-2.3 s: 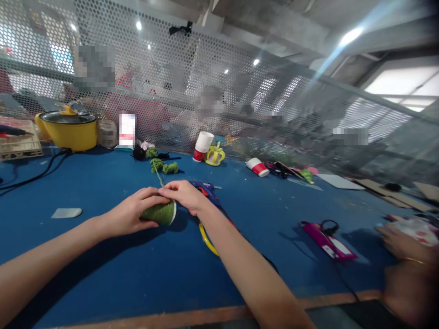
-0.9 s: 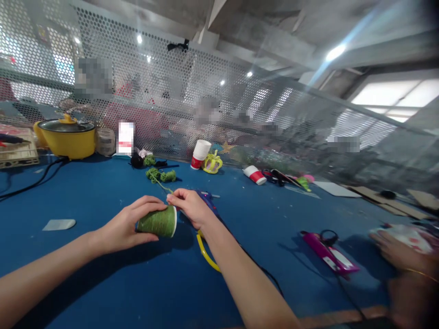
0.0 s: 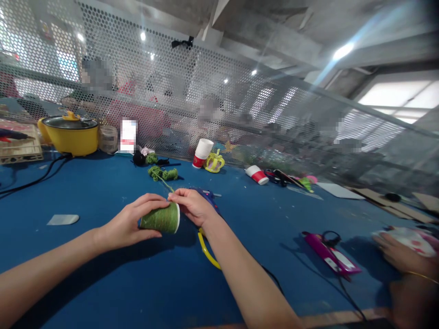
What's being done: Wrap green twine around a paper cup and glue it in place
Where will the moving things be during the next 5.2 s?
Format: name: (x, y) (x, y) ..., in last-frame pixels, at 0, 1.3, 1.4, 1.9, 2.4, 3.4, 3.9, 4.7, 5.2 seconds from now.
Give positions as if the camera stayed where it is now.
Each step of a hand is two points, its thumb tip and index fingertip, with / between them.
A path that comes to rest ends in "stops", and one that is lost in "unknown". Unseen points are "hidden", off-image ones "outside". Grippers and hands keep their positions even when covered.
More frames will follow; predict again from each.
paper cup wrapped in green twine: (162, 218) (160, 215) (160, 215) (161, 224) (161, 227) (156, 214) (156, 214) (156, 214) (154, 211)
blue hot glue gun: (207, 196) (207, 196) (207, 196) (207, 196) (204, 198) (199, 200) (198, 203) (200, 206) (199, 209)
left hand: (160, 230)/(170, 205) (160, 225)/(163, 197) (160, 226)/(163, 196) (158, 234)/(170, 207) (157, 238)/(171, 212) (151, 224)/(166, 203) (150, 221)/(166, 206) (151, 221)/(165, 203) (152, 220)/(162, 201)
right hand: (167, 195)/(173, 199) (181, 191)/(177, 199) (180, 188)/(170, 199) (185, 178)/(169, 201) (187, 181)/(180, 191) (195, 211)/(195, 213) (193, 215)/(195, 219) (195, 217)/(200, 224) (197, 222)/(198, 226)

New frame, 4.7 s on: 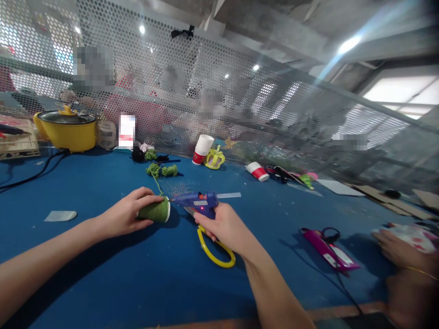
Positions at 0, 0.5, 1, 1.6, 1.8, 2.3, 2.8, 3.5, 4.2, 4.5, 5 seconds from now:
blue hot glue gun: (200, 203) (199, 206) (198, 203) (194, 198) (195, 200) (196, 207) (196, 203) (192, 198) (195, 209) (197, 201) (197, 186)
right hand: (195, 214)/(199, 220) (196, 219)/(197, 222) (194, 215)/(199, 220) (192, 209)/(194, 215) (193, 212)/(192, 214) (195, 219)/(199, 225) (195, 214)/(195, 219) (191, 209)/(191, 213) (196, 221)/(199, 225) (195, 213)/(199, 218) (197, 184)/(200, 194)

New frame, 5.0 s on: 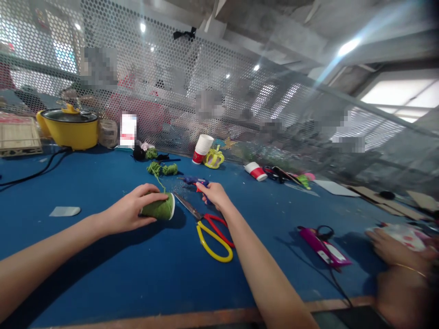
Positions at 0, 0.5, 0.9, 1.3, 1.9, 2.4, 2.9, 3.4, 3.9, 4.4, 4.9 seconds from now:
paper cup wrapped in green twine: (158, 207) (161, 213) (159, 212) (161, 216) (162, 213) (162, 212) (160, 204) (154, 199) (159, 216) (161, 223) (157, 212)
blue hot glue gun: (197, 184) (205, 188) (205, 188) (205, 188) (205, 188) (205, 188) (205, 188) (205, 188) (205, 188) (205, 188) (198, 190)
left hand: (154, 215)/(168, 198) (155, 219)/(171, 203) (156, 224)/(165, 197) (157, 228)/(168, 203) (158, 223)/(171, 201) (158, 223)/(170, 201) (158, 216)/(167, 194) (158, 209)/(158, 179) (158, 224)/(166, 190) (159, 231)/(173, 204) (159, 220)/(167, 199)
right hand: (197, 183)/(200, 192) (160, 189)/(159, 198) (174, 182)/(178, 187) (172, 182)/(176, 187) (169, 186)/(173, 192) (168, 187)/(172, 194) (179, 177)/(176, 196) (160, 206)/(161, 205) (164, 196)/(167, 201) (156, 187)/(157, 193) (200, 179)/(200, 186)

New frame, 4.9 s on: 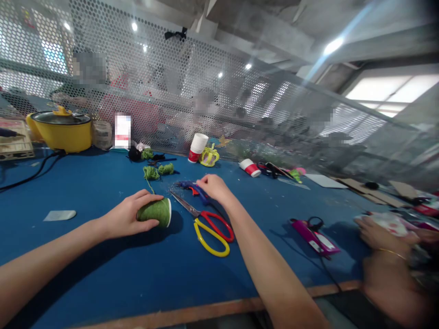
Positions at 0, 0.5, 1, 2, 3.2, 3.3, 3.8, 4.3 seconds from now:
paper cup wrapped in green twine: (155, 212) (154, 207) (152, 205) stops
blue hot glue gun: (194, 188) (199, 179) (194, 194) (194, 194) (192, 201) (193, 200) stops
left hand: (157, 220)/(164, 199) (153, 216)/(162, 195) (151, 211)/(161, 194) (153, 212)/(162, 194) (153, 209)/(156, 190) stops
right hand: (196, 178)/(197, 184) (198, 192)/(199, 185) (186, 201)/(189, 210) (187, 201)/(192, 214) (186, 210)/(193, 221) (186, 208)/(194, 220) (185, 202)/(192, 214) (186, 204)/(192, 214)

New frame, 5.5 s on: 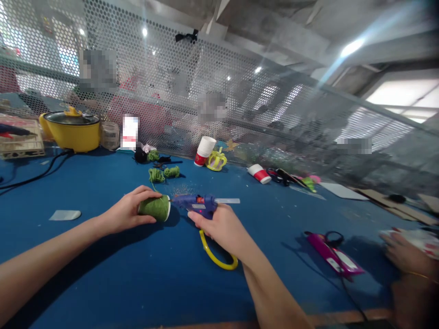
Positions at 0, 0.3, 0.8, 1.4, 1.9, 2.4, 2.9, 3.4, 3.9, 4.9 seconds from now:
paper cup wrapped in green twine: (155, 208) (156, 210) (155, 207) (154, 204) (155, 202) (158, 203) (161, 212) stops
blue hot glue gun: (197, 204) (194, 199) (196, 204) (195, 211) (213, 181) (202, 184) (204, 189) stops
left hand: (156, 217)/(163, 197) (155, 218)/(164, 199) (156, 215)/(162, 196) (156, 211)/(159, 193) (156, 211)/(161, 192) (157, 213)/(166, 193) (156, 222)/(167, 201) (159, 223)/(163, 199) stops
right hand: (191, 211)/(196, 223) (188, 207)/(195, 219) (190, 211)/(193, 219) (190, 217)/(187, 217) (202, 193)/(206, 198) (200, 186)/(205, 192) (156, 192)/(159, 195) (174, 180)/(176, 185) (171, 187)/(174, 193) (168, 193)/(174, 196)

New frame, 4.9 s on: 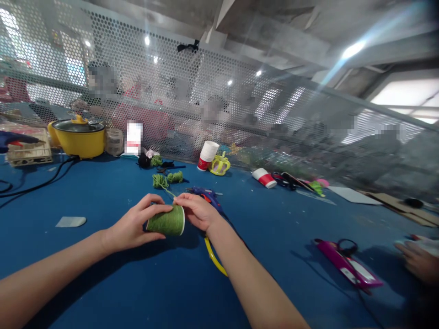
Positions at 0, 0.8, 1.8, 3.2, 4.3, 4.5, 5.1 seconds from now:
paper cup wrapped in green twine: (166, 220) (160, 214) (164, 223) (159, 211) stops
blue hot glue gun: (208, 196) (208, 196) (208, 196) (204, 203) (200, 210) stops
left hand: (164, 233)/(173, 209) (164, 231)/(166, 190) (162, 238)/(171, 211) (156, 218)/(166, 202) (157, 218)/(165, 200) stops
right hand: (172, 200)/(178, 202) (165, 222)/(169, 224) (177, 202)/(177, 212) (197, 213)/(198, 218) (196, 219)/(204, 230) (195, 222)/(200, 232) (197, 221)/(196, 225)

